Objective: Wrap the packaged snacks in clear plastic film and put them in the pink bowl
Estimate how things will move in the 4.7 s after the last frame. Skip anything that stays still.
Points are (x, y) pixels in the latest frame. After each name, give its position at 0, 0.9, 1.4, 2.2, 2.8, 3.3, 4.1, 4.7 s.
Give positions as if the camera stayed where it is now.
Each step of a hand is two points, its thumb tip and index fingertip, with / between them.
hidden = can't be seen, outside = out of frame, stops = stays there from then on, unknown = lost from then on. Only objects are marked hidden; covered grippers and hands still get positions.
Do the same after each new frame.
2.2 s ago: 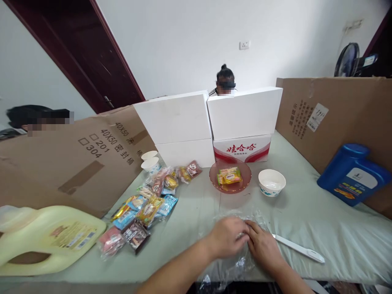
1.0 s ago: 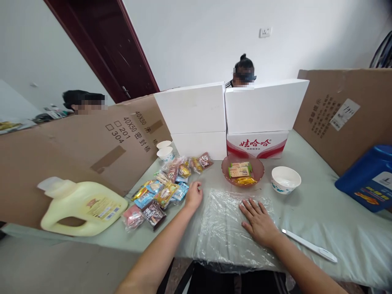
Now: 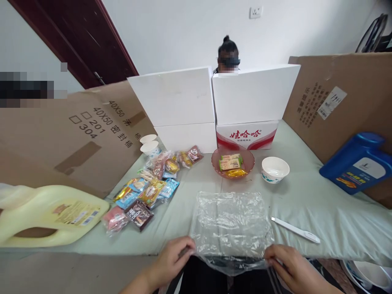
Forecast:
clear plastic film sheet: (232, 231) (229, 219) (232, 219) (230, 217) (228, 218) (230, 216) (228, 214) (231, 215)
left hand: (192, 249)/(194, 254) (199, 205)/(200, 202) (210, 207)/(213, 203) (224, 225)/(224, 202) (203, 242)/(207, 228) (194, 227)/(199, 228) (196, 205)/(199, 202) (230, 225)/(227, 206)
right hand: (270, 256)/(266, 263) (259, 206)/(257, 201) (259, 207)/(255, 201) (237, 226)/(236, 206) (252, 212)/(250, 201) (262, 244)/(259, 233) (258, 208)/(257, 211) (260, 211)/(258, 212)

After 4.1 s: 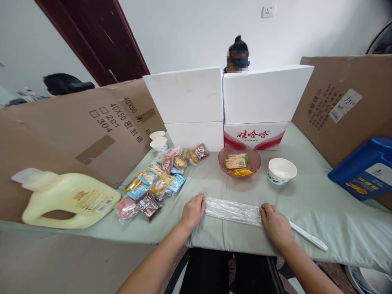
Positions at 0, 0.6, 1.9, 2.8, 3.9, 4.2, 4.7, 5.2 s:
clear plastic film sheet: (233, 212) (236, 213) (249, 234) (250, 246) (243, 226) (244, 227) (246, 228) (244, 225)
left hand: (202, 201)/(205, 198) (235, 223)/(233, 203) (235, 224)/(235, 212) (247, 241)/(250, 229) (233, 215)/(237, 213) (240, 216)/(243, 216) (240, 218)/(247, 214) (235, 216)/(244, 212)
right hand: (263, 208)/(262, 210) (265, 211)/(263, 212) (278, 261)/(268, 252) unknown

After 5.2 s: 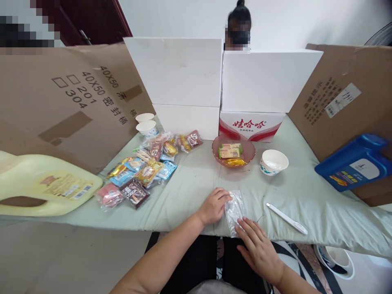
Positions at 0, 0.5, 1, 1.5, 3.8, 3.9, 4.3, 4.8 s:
clear plastic film sheet: (234, 212) (236, 209) (230, 204) (233, 204) hidden hidden hidden hidden
clear plastic film sheet: (148, 172) (148, 172) (148, 172) (148, 172) hidden hidden (202, 187) (224, 211)
yellow packaged snack: (148, 172) (148, 172) (148, 172) (148, 172) hidden hidden (203, 189) (222, 210)
left hand: (227, 204)/(235, 201) (231, 213)/(237, 200) (223, 205)/(233, 190) (228, 207)/(231, 201) (162, 174)/(163, 163) (150, 168)/(147, 158) (199, 192)/(204, 185) (219, 222)/(226, 219)
right hand: (245, 245)/(234, 231) (239, 225)/(231, 224) (235, 196)/(234, 198) (242, 192)/(241, 193) unknown

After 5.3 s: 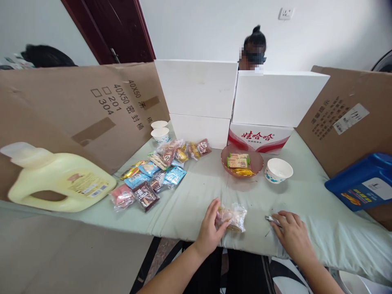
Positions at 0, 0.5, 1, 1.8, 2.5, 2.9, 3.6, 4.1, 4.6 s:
clear plastic film sheet: (233, 217) (225, 217) (212, 227) (227, 236) (213, 218) (223, 221) (224, 230) (230, 217) (231, 223)
yellow packaged snack: (230, 217) (219, 216) (219, 219) (225, 222) (237, 151) (256, 161) stops
left hand: (225, 221)/(222, 204) (192, 208)/(188, 203) (234, 268)/(240, 262) (222, 229)/(225, 211) (236, 159)/(233, 148) (256, 167)/(257, 163) (232, 221)/(237, 203) (218, 217)/(218, 205) (198, 237)/(196, 238)
right hand: (271, 221)/(271, 216) (263, 220)/(263, 220) (237, 225)/(233, 220) (246, 235)/(238, 218) (241, 227)/(235, 215) (242, 227)/(235, 215) (237, 209)/(233, 201) (241, 243)/(239, 215) (263, 256)/(258, 251)

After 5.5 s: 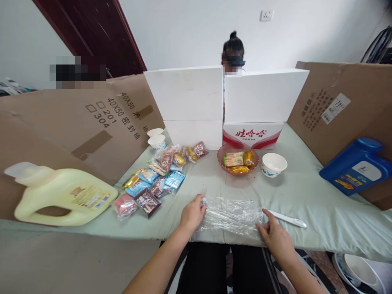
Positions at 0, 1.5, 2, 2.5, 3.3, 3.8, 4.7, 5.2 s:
clear plastic film sheet: (232, 219) (225, 219) (223, 216) (220, 216) (220, 215) (219, 217) (221, 215) (227, 216)
left hand: (203, 206)/(203, 198) (237, 235)/(238, 209) (206, 225)/(209, 213) (196, 235)/(187, 228) (195, 230)/(196, 227) (193, 224)/(192, 228) (207, 200)/(206, 200) (226, 222)/(231, 208)
right hand: (261, 224)/(263, 212) (237, 225)/(239, 206) (237, 222)/(240, 205) (242, 220)/(242, 203) (242, 221)/(242, 202) (243, 220)/(242, 202) (239, 228)/(242, 203) (237, 225)/(238, 204)

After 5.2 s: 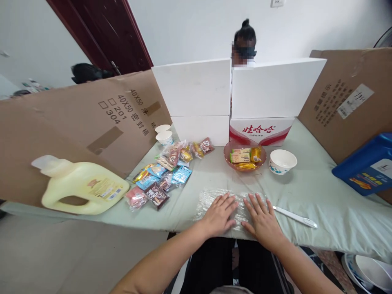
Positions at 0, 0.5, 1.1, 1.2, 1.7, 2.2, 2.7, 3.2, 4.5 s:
clear plastic film sheet: (233, 212) (229, 215) (232, 218) (233, 216) (235, 214) (233, 210) (237, 211) (237, 210) (246, 227)
left hand: (232, 218)/(237, 204) (208, 237)/(211, 218) (198, 222)/(203, 223) (200, 214)/(204, 215) (205, 200)/(207, 196) (205, 197)/(204, 195) (207, 195)/(206, 197) (208, 193)/(206, 189) (236, 230)/(248, 227)
right hand: (243, 221)/(244, 201) (260, 244)/(254, 224) (274, 245)/(269, 245) (272, 234)/(268, 235) (265, 214)/(265, 215) (266, 213)/(265, 213) (271, 211)/(268, 207) (268, 208)/(268, 204) (260, 262)/(253, 266)

